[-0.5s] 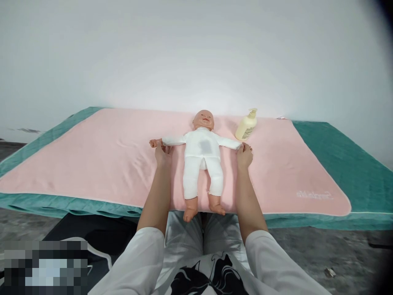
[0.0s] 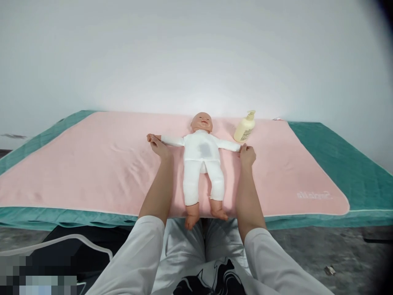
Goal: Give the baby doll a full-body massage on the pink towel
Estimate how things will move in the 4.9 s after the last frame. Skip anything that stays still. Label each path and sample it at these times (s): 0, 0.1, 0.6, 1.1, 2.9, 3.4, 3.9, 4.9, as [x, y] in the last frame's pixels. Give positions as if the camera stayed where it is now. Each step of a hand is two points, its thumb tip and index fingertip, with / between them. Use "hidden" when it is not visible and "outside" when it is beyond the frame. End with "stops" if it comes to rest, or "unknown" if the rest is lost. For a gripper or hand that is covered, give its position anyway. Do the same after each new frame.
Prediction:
right hand: [246, 145]/[243, 148] [245, 145]/[243, 148] [248, 145]/[247, 148] [238, 140]/[244, 135] [236, 144]/[246, 137] [246, 147]/[247, 150] [242, 145]/[249, 144] [213, 156]/[211, 150]

